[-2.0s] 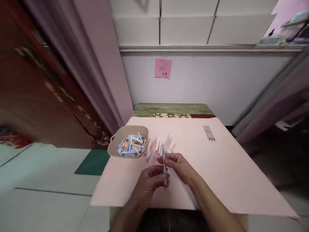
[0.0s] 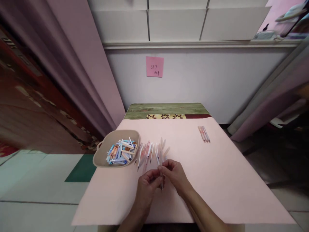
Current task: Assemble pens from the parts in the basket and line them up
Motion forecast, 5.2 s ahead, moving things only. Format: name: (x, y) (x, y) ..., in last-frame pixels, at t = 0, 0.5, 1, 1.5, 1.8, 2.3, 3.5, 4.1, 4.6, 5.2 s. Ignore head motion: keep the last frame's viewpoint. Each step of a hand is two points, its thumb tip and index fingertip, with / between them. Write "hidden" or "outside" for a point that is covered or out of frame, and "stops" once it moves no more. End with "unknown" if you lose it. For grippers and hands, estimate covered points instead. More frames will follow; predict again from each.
lavender pen: (161, 173) (195, 133) (199, 130) (200, 135) stops
white pen refill: hidden (163, 162) (163, 162) (163, 162) (163, 162) (163, 162) hidden (170, 161) (166, 161) (175, 161)
left hand: (164, 177)/(164, 174) (162, 176)/(161, 176) (154, 178)/(153, 178) (145, 177)/(143, 178) (145, 171)/(144, 172) (142, 172)/(141, 175) (150, 180)/(151, 182) (151, 179)/(151, 182) (157, 176)/(159, 175) (152, 171)/(154, 169)
right hand: (159, 167)/(163, 170) (195, 136)/(196, 138) (200, 132)/(201, 133) (166, 165)/(166, 169) (171, 164)/(171, 169) (167, 165)/(169, 168) (163, 162)/(164, 160) (172, 164)/(172, 165) (165, 165)/(168, 170) (174, 161)/(173, 166)

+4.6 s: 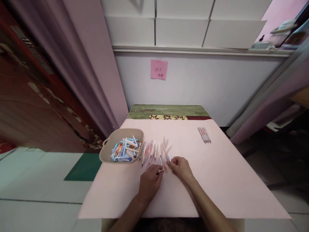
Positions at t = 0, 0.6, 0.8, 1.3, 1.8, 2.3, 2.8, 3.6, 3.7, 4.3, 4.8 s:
translucent lavender pen front barrel: hidden hidden hidden (152, 164) (165, 169) (166, 169) (166, 170) (158, 163) (157, 162) (151, 158) (150, 153)
white pen refill: (170, 159) (179, 158) (179, 158) (183, 157) (177, 152) (175, 152) (167, 162) (158, 156) (157, 155) (152, 152) (148, 147)
left hand: (162, 172)/(163, 171) (157, 167)/(158, 165) (146, 160)/(147, 161) (157, 162)/(155, 162) (168, 174)/(166, 174) (166, 175)/(166, 175) (168, 173)/(166, 174) (147, 173)/(145, 173) (150, 171)/(148, 171) (153, 159)/(151, 162) (150, 149)/(152, 149)
right hand: (169, 162)/(172, 167) (178, 158)/(176, 163) (179, 158)/(177, 162) (183, 155)/(180, 157) (177, 150)/(175, 154) (175, 150)/(172, 154) (171, 155)/(166, 154) (171, 162)/(172, 165) (169, 162)/(171, 165) (174, 148)/(169, 147) (169, 141)/(165, 140)

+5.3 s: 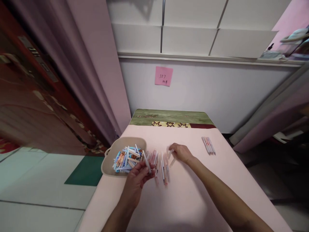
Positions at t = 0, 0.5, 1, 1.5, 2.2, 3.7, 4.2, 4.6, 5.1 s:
translucent lavender pen front barrel: (148, 166) (142, 165) (147, 173) (157, 177) (166, 183) (169, 185) stops
white pen refill: (146, 160) (141, 159) (145, 166) (156, 169) (168, 173) hidden hidden hidden hidden
lavender pen rear barrel: (168, 174) (168, 174) (168, 174) (173, 165) (181, 150) (172, 160) (170, 161) (168, 160) (171, 162)
left hand: (149, 167)/(149, 164) (145, 170)/(141, 165) (147, 170)/(146, 168) (158, 171)/(159, 169) (170, 179)/(168, 177) (171, 178)/(172, 177) stops
right hand: (175, 152)/(170, 151) (175, 162)/(175, 163) (175, 171)/(173, 172) (172, 175)/(173, 180) (180, 154)/(177, 152) (169, 169)/(165, 163) (172, 164)/(163, 165) (169, 167)/(162, 167) (171, 168)/(164, 164)

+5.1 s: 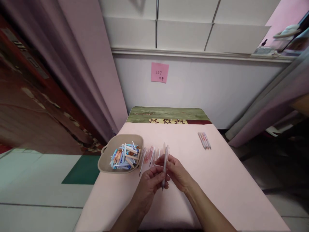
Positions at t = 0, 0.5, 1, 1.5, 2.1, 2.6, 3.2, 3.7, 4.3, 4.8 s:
translucent lavender pen front barrel: (164, 179) (164, 179) (163, 180) (198, 140) (200, 143) (201, 145) stops
lavender pen rear barrel: (166, 157) (166, 156) (162, 162) (196, 135) (197, 137) stops
left hand: (166, 172)/(167, 173) (166, 173)/(169, 174) (167, 172)/(168, 172) (150, 182)/(146, 171) (150, 183)/(151, 176) (148, 183)/(149, 176) (147, 182)/(147, 173) (145, 179)/(148, 171) (147, 182)/(146, 181) (148, 178)/(147, 175)
right hand: (166, 162)/(160, 159) (168, 158)/(159, 161) (162, 168)/(163, 170) (199, 139)/(202, 140) (193, 141)/(194, 141) (168, 162)/(168, 165) (170, 163)/(169, 166) (171, 163)/(170, 164) (169, 164)/(169, 169) (167, 169)/(168, 172)

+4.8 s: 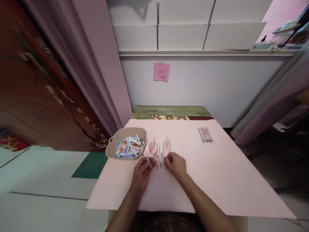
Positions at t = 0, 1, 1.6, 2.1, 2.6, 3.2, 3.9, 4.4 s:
translucent peach pen front barrel: (149, 162) (151, 168) (155, 166) (155, 166) (156, 167) (154, 168) stops
white pen refill: (161, 155) (159, 159) (171, 145) (164, 149) (160, 151) (154, 160) stops
left hand: (149, 163)/(149, 160) (151, 168)/(152, 164) (155, 164)/(154, 160) (155, 166)/(155, 162) (155, 166)/(157, 163) (154, 164)/(156, 160) stops
right hand: (168, 158)/(169, 161) (161, 156)/(162, 155) (171, 145)/(170, 144) (163, 148)/(163, 147) (157, 155)/(158, 157) (178, 150)/(178, 153) (168, 154)/(170, 160) (168, 159)/(172, 166)

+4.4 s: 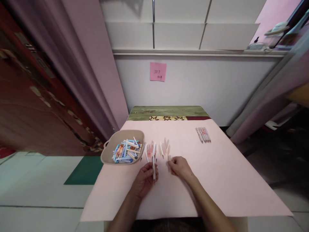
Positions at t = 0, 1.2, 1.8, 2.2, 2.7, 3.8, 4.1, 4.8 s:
translucent peach pen front barrel: (154, 174) (180, 187) (177, 188) (177, 189) (178, 189) (173, 181) (172, 178) (196, 152)
peach pen rear barrel: (169, 162) (182, 160) (178, 161) (178, 162) (178, 163) (171, 164) (170, 163) (211, 129)
left hand: (154, 171)/(155, 165) (180, 180)/(181, 175) (178, 181)/(178, 176) (178, 183)/(179, 178) (178, 182)/(178, 178) (174, 175)/(173, 173) (173, 173)/(172, 171) (153, 167)/(148, 157)
right hand: (169, 162)/(172, 169) (182, 164)/(177, 165) (179, 166)/(172, 169) (177, 169)/(170, 170) (176, 171)/(171, 167) (171, 167)/(172, 169) (171, 167)/(169, 169) (213, 132)/(214, 134)

